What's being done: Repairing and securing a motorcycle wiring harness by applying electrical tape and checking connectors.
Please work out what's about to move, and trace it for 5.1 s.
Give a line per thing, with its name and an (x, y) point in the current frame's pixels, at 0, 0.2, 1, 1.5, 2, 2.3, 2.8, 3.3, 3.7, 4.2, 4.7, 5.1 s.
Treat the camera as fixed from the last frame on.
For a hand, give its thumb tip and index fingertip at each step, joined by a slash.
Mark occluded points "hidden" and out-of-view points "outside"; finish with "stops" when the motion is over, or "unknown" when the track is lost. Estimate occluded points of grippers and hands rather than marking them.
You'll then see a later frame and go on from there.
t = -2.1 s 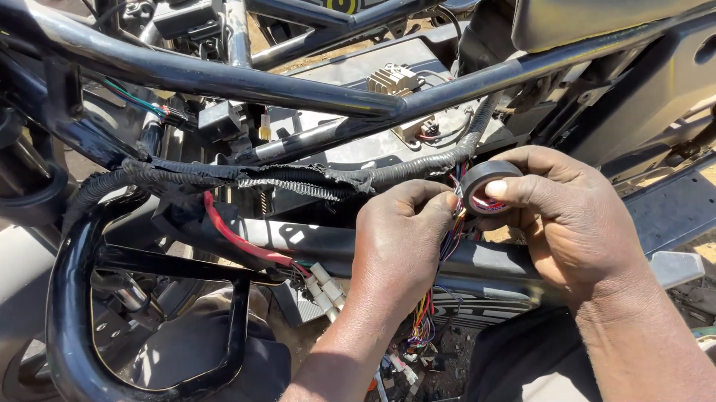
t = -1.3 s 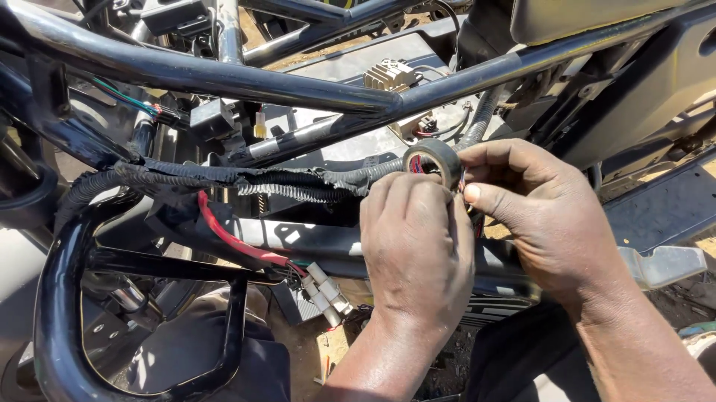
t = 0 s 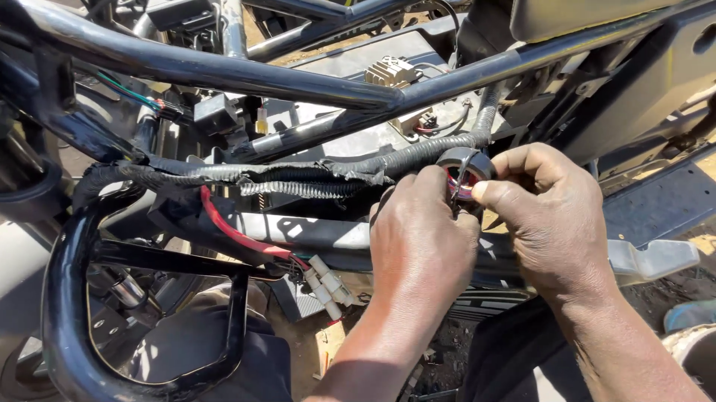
roll of black electrical tape: (463, 174) (493, 181) (493, 217) (565, 315) outside outside stops
multicolored wiring harness with white connectors: (456, 201) (454, 195) (413, 288) (466, 229) (421, 263) (421, 268) (419, 268) (414, 265) (415, 269) (421, 272) (417, 288) (422, 304)
left hand: (454, 216)/(441, 210) (442, 218)/(433, 199) (462, 196)/(459, 212) (445, 217)/(452, 227) (444, 177)/(444, 210) (432, 201)/(435, 216) (433, 199)/(433, 214) (422, 192)/(424, 210) (434, 196)/(424, 213) (430, 178)/(424, 205) (404, 250)/(408, 226) outside/(351, 372)
right hand: (481, 186)/(489, 176) (504, 178)/(505, 180) (474, 187)/(483, 199) (451, 209)/(489, 221) outside/(589, 363) (556, 291)/(549, 240) (450, 192)/(442, 183) (447, 167)/(434, 167) (443, 194)/(436, 190) (438, 173)/(442, 180) (445, 339)/(438, 318) (410, 366)/(397, 355)

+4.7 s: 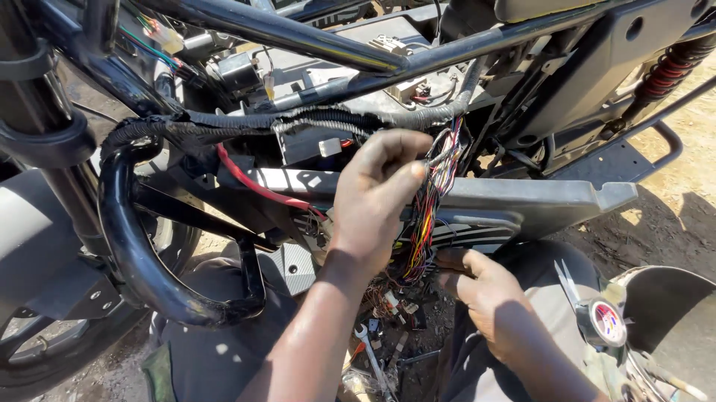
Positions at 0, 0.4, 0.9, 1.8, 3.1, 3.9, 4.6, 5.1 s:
multicolored wiring harness with white connectors: (426, 221) (427, 239) (439, 287) (456, 290) (475, 290) (452, 306) (383, 279) (351, 290)
left hand: (424, 177)/(427, 157) (351, 333)/(364, 307) outside/(409, 364) (411, 332)/(412, 336) (358, 343)/(370, 313) (385, 323)/(368, 364) outside/(370, 399) (269, 390)/(311, 310)
right hand: (446, 270)/(437, 256) (421, 290)/(407, 285) (464, 301)/(444, 302) (452, 342)/(437, 314) (461, 340)/(445, 306) (467, 360)/(444, 314) (389, 309)/(372, 262) (406, 330)/(388, 319)

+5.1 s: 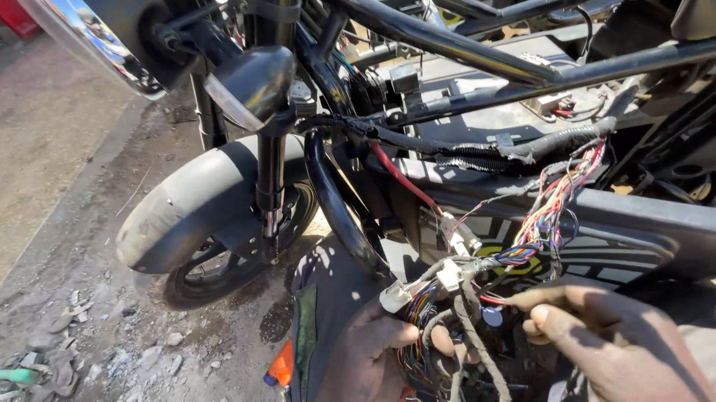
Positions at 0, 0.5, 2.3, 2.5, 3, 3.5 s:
multicolored wiring harness with white connectors: (481, 266) (494, 272) (446, 230) (427, 232) (436, 237) (432, 256)
left hand: (415, 319)/(444, 274) (426, 314)/(439, 303) (303, 316)/(305, 224) (284, 294)/(289, 221) (274, 294)/(280, 227) (283, 300)/(288, 275)
right hand: (528, 316)/(507, 306) (518, 376)/(477, 327) (671, 293)/(656, 347) (507, 312)/(485, 305) (471, 341)/(437, 328) (466, 336)/(438, 324)

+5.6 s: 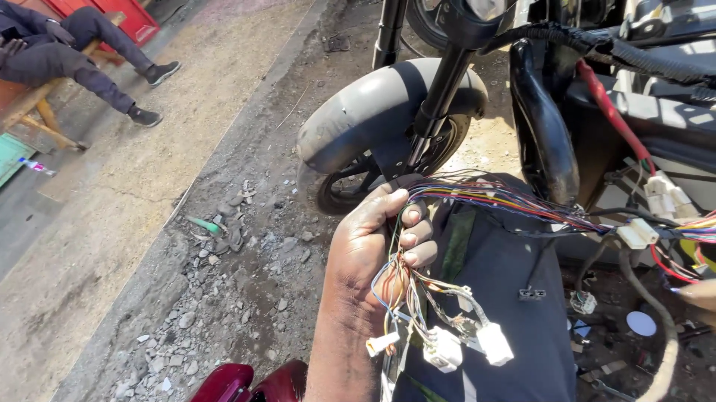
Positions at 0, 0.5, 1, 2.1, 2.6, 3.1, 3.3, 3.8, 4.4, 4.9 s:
multicolored wiring harness with white connectors: (593, 227) (593, 225) (612, 227) (634, 236) (657, 232) (647, 240) stops
left hand: (409, 198)/(396, 203) (423, 214)/(424, 198) (428, 221)/(432, 207) (551, 317)/(548, 251) (607, 395)/(595, 395) (636, 342)/(637, 336) (622, 326)/(621, 327) (633, 346)/(636, 341) (635, 339)/(632, 341) (640, 364)/(649, 358)
right hand: (685, 301)/(668, 273) (518, 340)/(489, 284) (546, 333)/(500, 288) (604, 334)/(579, 268) (688, 323)/(683, 241) (699, 320)/(687, 245) (688, 324)/(678, 258) (691, 328)/(661, 269) (714, 321)/(666, 296) outside/(686, 278)

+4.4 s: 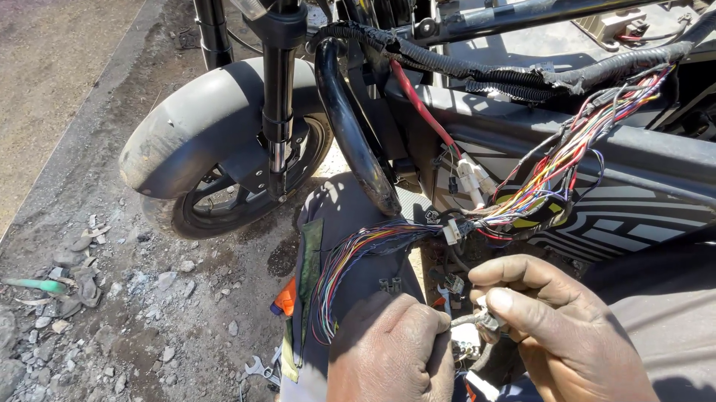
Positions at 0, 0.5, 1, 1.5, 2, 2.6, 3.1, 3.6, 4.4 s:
left hand: (446, 328)/(443, 332) (459, 345)/(468, 334) (454, 332)/(457, 316) (463, 339)/(457, 326) (453, 338)/(456, 319) (447, 316)/(438, 312) (444, 322)/(458, 323) (443, 307)/(450, 301) (460, 311)/(463, 313)
right hand: (504, 289)/(476, 271) (520, 263)/(488, 251) (489, 339)/(476, 319) (471, 331)/(467, 321) (462, 329)/(470, 326) (460, 343)/(466, 353) (462, 342)/(476, 349) (471, 348)/(498, 274) (464, 341)/(466, 333)

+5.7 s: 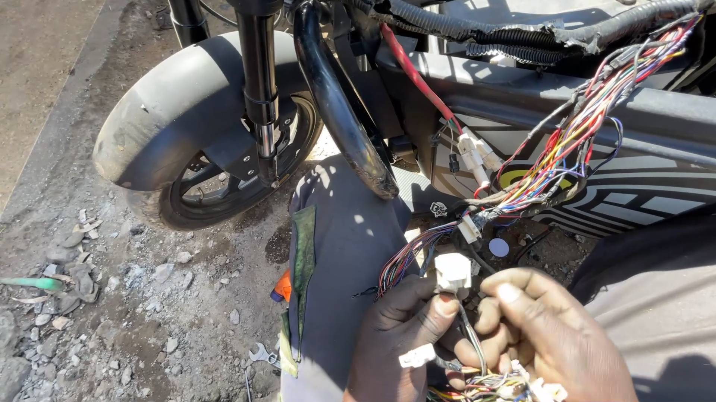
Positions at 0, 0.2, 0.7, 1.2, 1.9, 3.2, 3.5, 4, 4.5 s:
left hand: (455, 304)/(466, 285) (455, 302)/(459, 294) (464, 320)/(465, 321) (473, 336)/(472, 319) (495, 328)/(528, 321) (481, 323)/(478, 325) (467, 309)/(480, 317) (539, 382)/(548, 345) (498, 333)/(497, 325)
right hand: (490, 303)/(480, 295) (478, 331)/(472, 314) (473, 327)/(471, 313) (498, 306)/(492, 296) (499, 297)/(484, 298) (527, 386)/(497, 374) (544, 351)/(525, 351) (541, 302)/(524, 293) (563, 343)/(538, 318)

